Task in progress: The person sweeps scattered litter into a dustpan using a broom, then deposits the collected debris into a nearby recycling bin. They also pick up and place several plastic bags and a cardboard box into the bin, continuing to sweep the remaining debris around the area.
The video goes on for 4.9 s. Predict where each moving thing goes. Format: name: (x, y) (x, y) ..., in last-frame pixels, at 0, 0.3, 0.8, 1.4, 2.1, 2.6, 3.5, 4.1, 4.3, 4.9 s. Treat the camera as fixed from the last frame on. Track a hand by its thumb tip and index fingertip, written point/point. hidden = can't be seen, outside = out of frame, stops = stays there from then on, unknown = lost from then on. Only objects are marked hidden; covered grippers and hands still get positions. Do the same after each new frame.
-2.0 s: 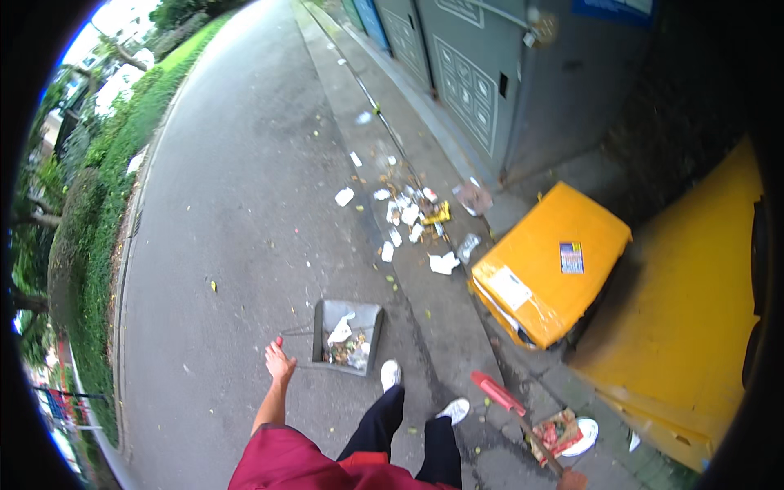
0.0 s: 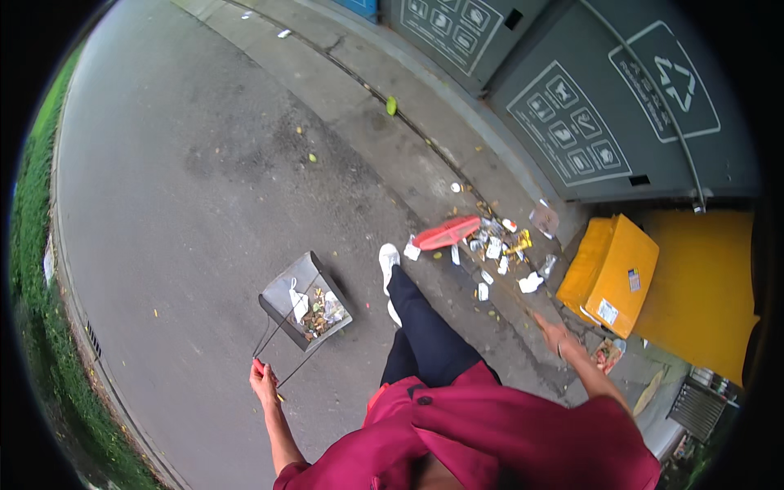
red broom with wooden handle: (475, 255) (393, 184) (266, 90) (231, 35) (243, 17) outside outside (216, 8) (223, 14) (250, 28)
gray long-handled dustpan: (306, 303) (275, 253) (209, 198) (183, 123) (225, 52) (217, 47) (213, 31) (216, 44) (216, 45) (257, 51)
left hand: (266, 364)/(266, 368) (206, 291)/(205, 296) (140, 206)/(138, 213) (145, 96)/(142, 100) (202, 30)/(201, 34) (192, 15)/(190, 19) (191, 13)/(190, 15) (197, 19)/(196, 20) (204, 13)/(203, 14) (231, 1)/(230, 2)
right hand: (544, 332)/(537, 313) (476, 289)/(470, 264) (345, 155)/(350, 135) (256, 66)/(270, 60) (232, 42)/(243, 41) (215, 10)/(228, 7) (195, 6)/(204, 6) (180, 32)/(188, 33) (171, 45)/(179, 44) (192, 79)/(209, 71)

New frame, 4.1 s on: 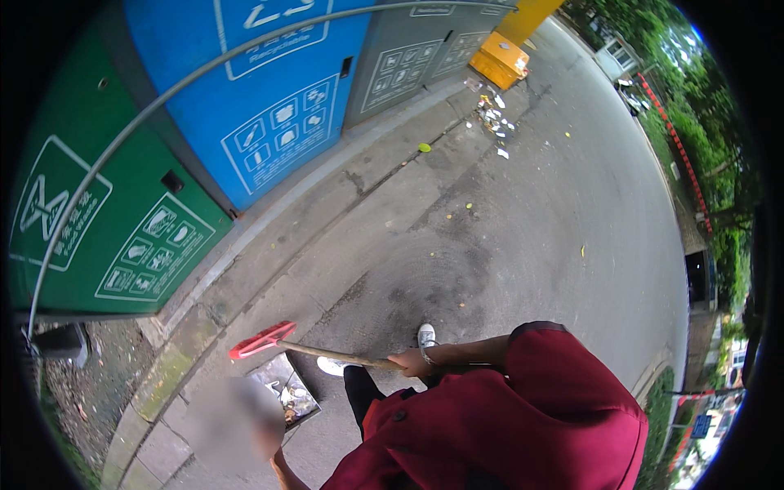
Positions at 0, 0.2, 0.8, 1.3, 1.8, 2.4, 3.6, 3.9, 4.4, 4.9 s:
red broom with wooden handle: (304, 349) (371, 288) (455, 194) (474, 143) (508, 103) (498, 88) (539, 102) (532, 107) (559, 138) (569, 137)
gray long-handled dustpan: (285, 391) (291, 389) (343, 288) (389, 236) (414, 188) (459, 141) (488, 146) (491, 158) stops
crumpled white tissue: (494, 98) (494, 98) (494, 98) (494, 98) (494, 98) (494, 98) (494, 98) (508, 108) (510, 117) (510, 117)
green leaf: (424, 148) (424, 148) (424, 148) (428, 150) (450, 150) stops
left hand: (267, 426)/(266, 429) (262, 409)/(261, 412) (320, 298)/(318, 304) (393, 212)/(391, 219) (444, 151)/(442, 155) (487, 109)/(488, 112) (518, 117)/(512, 116) (522, 134)/(516, 133) (530, 146)/(524, 141) (587, 140)/(584, 139)
right hand: (401, 373)/(390, 362) (460, 344)/(453, 332) (525, 241)/(512, 228) (518, 162)/(510, 158) (558, 129)/(549, 121) (536, 105)/(530, 98) (558, 110)/(555, 108) (558, 116)/(553, 114) (581, 144)/(578, 143) (585, 146)/(579, 145)

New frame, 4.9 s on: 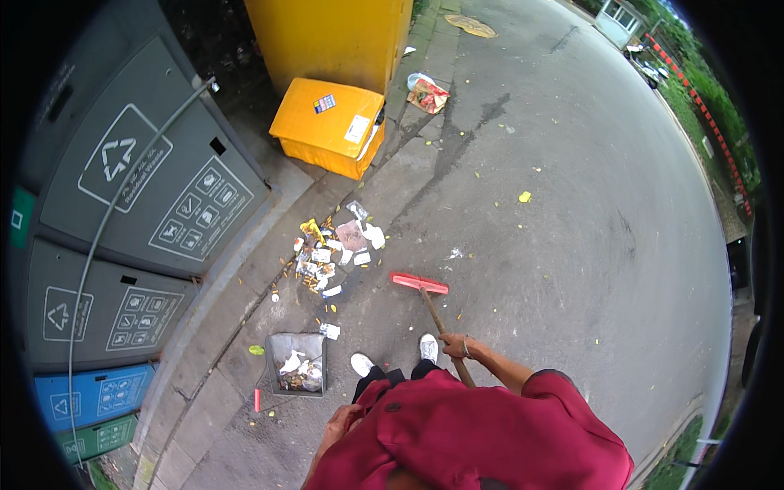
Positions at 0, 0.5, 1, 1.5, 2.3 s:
red broom with wooden handle: (430, 306) (434, 303) (460, 309) (459, 308) hidden
left hand: (359, 418)/(359, 408) (354, 409)/(354, 404) (361, 362)/(361, 362) (369, 386)/(369, 387) (383, 370)/(385, 371)
right hand: (444, 350)/(439, 339) (441, 338)/(436, 330) (382, 389)/(370, 389) (405, 407)/(400, 406) (395, 387)/(384, 390)

